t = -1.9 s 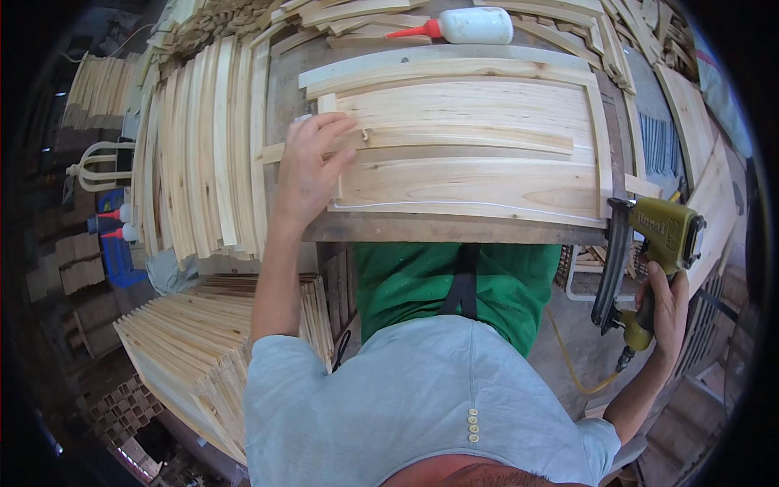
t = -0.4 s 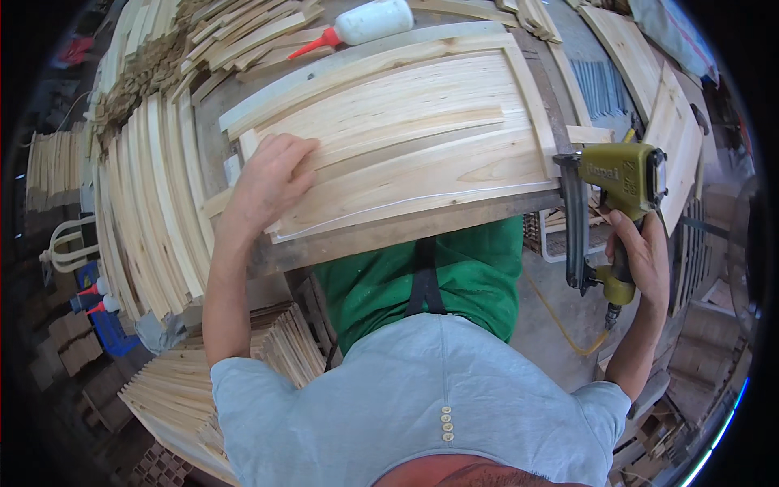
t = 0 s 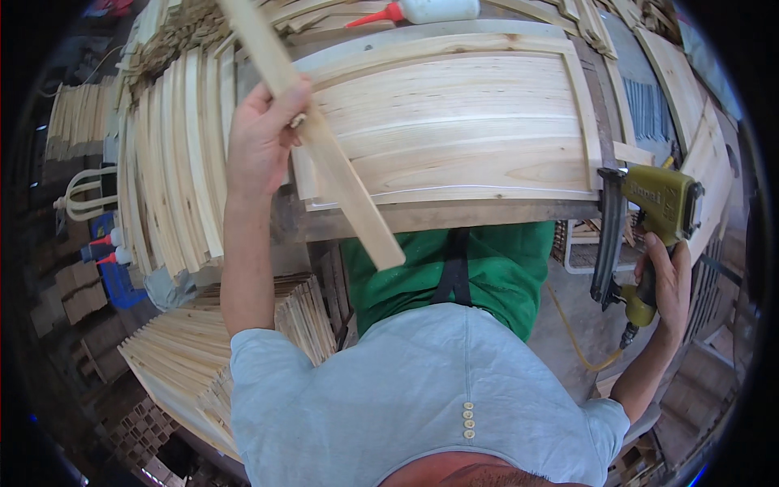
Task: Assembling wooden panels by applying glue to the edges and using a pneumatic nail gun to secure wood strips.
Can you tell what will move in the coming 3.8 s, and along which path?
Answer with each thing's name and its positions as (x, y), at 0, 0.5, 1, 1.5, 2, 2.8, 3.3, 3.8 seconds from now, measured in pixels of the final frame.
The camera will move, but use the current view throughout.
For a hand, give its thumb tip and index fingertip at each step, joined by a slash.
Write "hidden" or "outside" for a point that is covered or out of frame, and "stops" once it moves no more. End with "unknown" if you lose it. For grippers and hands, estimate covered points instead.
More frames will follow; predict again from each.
curved wood strip with a dark knot: (310, 122) (347, 129) (382, 119) (398, 105) (400, 127) (400, 100) (405, 72) (415, 33)
left hand: (298, 88)/(304, 80) (312, 116)/(319, 103) (355, 119)/(361, 104) (381, 112)/(387, 109) (389, 130)/(392, 114) (409, 143)/(413, 123) (361, 93)/(367, 74) (393, 45)/(396, 33)

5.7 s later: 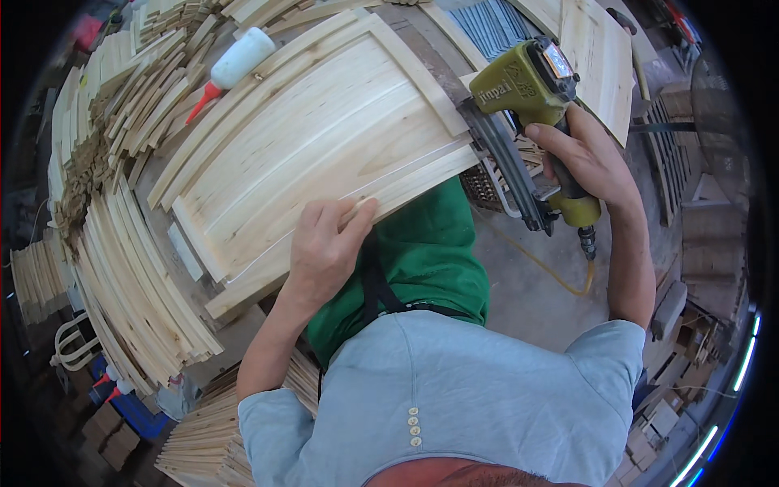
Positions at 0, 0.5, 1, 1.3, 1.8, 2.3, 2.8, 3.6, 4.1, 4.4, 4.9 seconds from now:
olive-green pneumatic nail gun: (536, 116) (534, 117) (540, 142) (537, 139) (554, 119) (517, 76) (522, 82) (509, 51) (174, 164) (154, 190) (159, 209)
long pale wood strip: (353, 222) (356, 208) (355, 209) (355, 211) (355, 207) (350, 222) (368, 219) (360, 207) (353, 199) (349, 209) (349, 209)
left hand: (359, 225)/(369, 201) (370, 206)/(378, 182) (373, 207)/(378, 182) (373, 206)/(379, 183) (371, 211)/(370, 177) (352, 233)/(332, 178) (354, 233)/(326, 184) (250, 290)/(215, 250) (256, 284)/(218, 248) (256, 284)/(219, 249) (253, 279)/(197, 243)
right hand: (533, 128)/(537, 127) (531, 130)/(539, 132) (539, 169)/(544, 164) (535, 167)/(544, 163) (553, 138)/(555, 138) (533, 71)/(535, 91) (538, 72)/(539, 90) (517, 49)/(520, 59) (177, 176)/(198, 152) (154, 198)/(171, 176) (167, 225)/(179, 202)

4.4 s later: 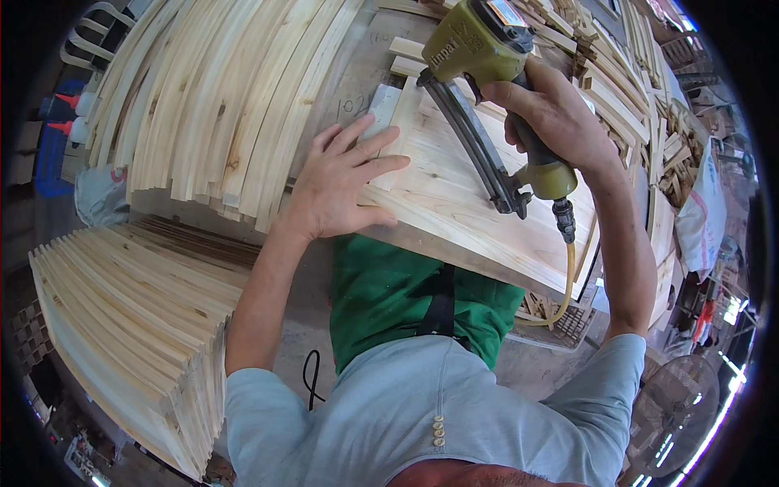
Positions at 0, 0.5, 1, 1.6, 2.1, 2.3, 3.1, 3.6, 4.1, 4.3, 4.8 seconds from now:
olive-green pneumatic nail gun: (497, 85) (515, 121) (461, 180) (490, 222) (536, 268) (565, 291) (578, 310) (644, 274) (622, 240) (629, 258) (629, 258)
long pale wood strip: (463, 235) (463, 235) (463, 235) (463, 235) (463, 235) (463, 235) (463, 235) (463, 235) (463, 235) (463, 235) (537, 283)
left hand: (385, 220)/(403, 161) (388, 214)/(399, 133) (391, 212)/(397, 129) (388, 211)/(399, 129) (383, 215)/(398, 129) (373, 211)/(394, 129) (364, 209)/(384, 127) (384, 217)/(402, 187) (425, 242)/(444, 213) (431, 242)/(452, 217) (447, 295)/(453, 276)
right hand: (491, 88)/(498, 94) (509, 140)/(509, 133) (461, 213)/(471, 187) (490, 267)/(497, 233) (528, 299)/(533, 286) (549, 323)/(554, 306) (567, 333)/(570, 329) (636, 280)/(638, 282) (604, 249)/(625, 242) (591, 249)/(615, 238) (596, 266)/(614, 248)

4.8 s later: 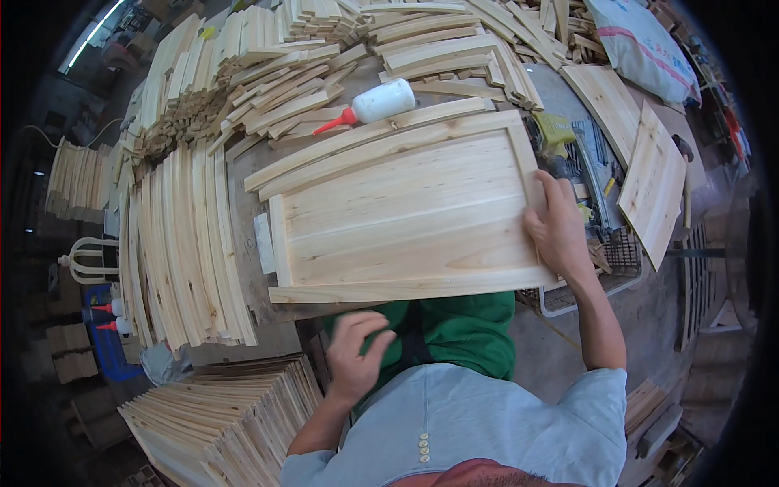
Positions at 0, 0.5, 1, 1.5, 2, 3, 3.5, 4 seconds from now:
long pale wood strip: (420, 287) (398, 284) outside (207, 483) hidden hidden hidden hidden
wooden panel framed with strips: (408, 213) (388, 213) (200, 432) (213, 446) hidden hidden hidden hidden
plain wooden panel with knots: (654, 183) (654, 183) (654, 183) (654, 183) (654, 183) (573, 132) (362, 187) (368, 220)
left hand: (389, 333)/(381, 316) (410, 316)/(415, 291) outside outside/(189, 479) (252, 422)/(244, 395) (516, 182)/(504, 144) (225, 280)/(225, 266) (232, 303)/(232, 293)
right hand: (532, 207)/(538, 173) (557, 156)/(557, 132) (188, 430)/(161, 396) (208, 447)/(195, 440) (472, 184)/(460, 161) (562, 257)/(570, 232) (601, 149)/(602, 144) (608, 138)/(611, 131)

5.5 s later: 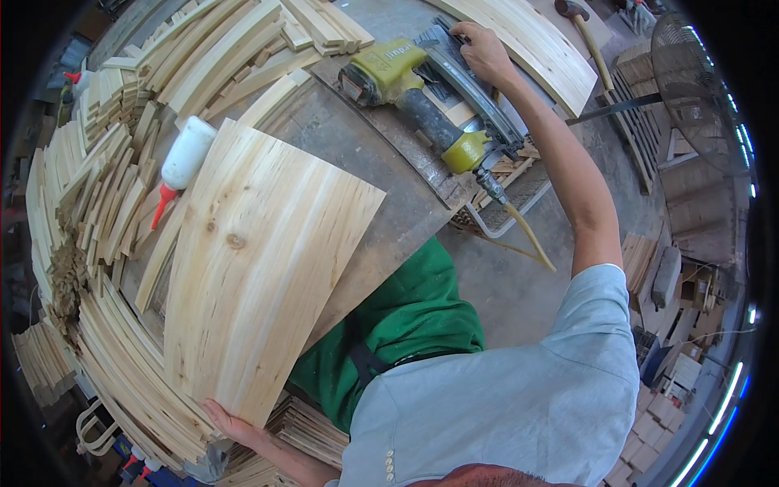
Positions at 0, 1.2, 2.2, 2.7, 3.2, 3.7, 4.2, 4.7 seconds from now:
plain wooden panel with knots: (262, 262) (278, 251) (283, 234) (285, 227) stops
white glue bottle with red nozzle: (186, 156) (186, 156) (186, 156) (186, 156) (184, 149) (230, 222) (166, 234) (133, 265)
left hand: (203, 403)/(199, 389) (192, 356)/(184, 339) (260, 363)/(218, 336) (218, 231)/(173, 198) (198, 164)/(173, 123) (253, 237)/(205, 205) (246, 366)/(223, 361) (255, 366)/(233, 360)
right hand: (464, 43)/(451, 27) (399, 274)/(374, 238) (395, 246)/(376, 219) (364, 260)/(348, 231) (302, 246)/(296, 203) (256, 199)/(245, 181) (170, 231)/(168, 182) (139, 276)/(129, 220)

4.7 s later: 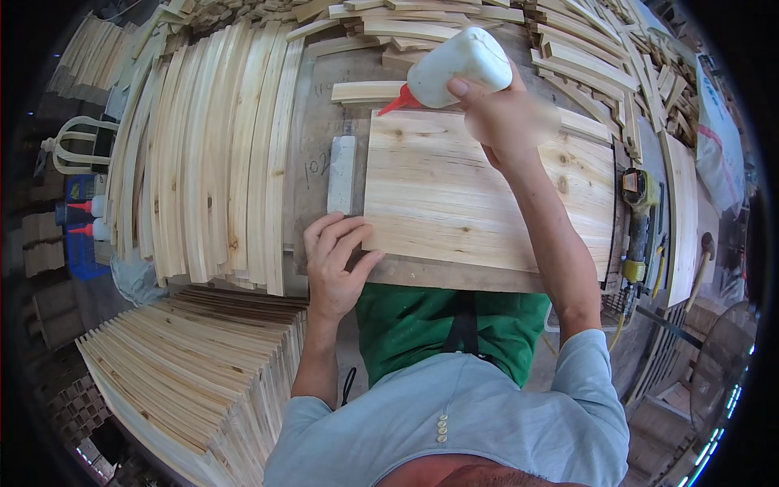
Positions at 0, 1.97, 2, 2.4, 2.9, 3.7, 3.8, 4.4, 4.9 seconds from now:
white glue bottle with red nozzle: (455, 71) (665, 194) (665, 201) (658, 281) (524, 120) (441, 196) (442, 205) (570, 258) (652, 298)
left hand: (377, 254)/(368, 230) (357, 249)/(352, 225) (357, 249)/(352, 224) (356, 245)/(351, 221) (359, 249)/(353, 216) (361, 244)/(350, 201) (361, 245)/(350, 200) (351, 241)/(344, 203) (332, 243)/(326, 208)
right hand: (453, 83)/(470, 44) (654, 187)/(674, 185) (655, 193)/(673, 192) (656, 278)/(668, 267) (530, 128)/(533, 100) (437, 204)/(460, 153) (436, 218)/(460, 162) (556, 272)/(590, 228) (650, 307)/(669, 291)

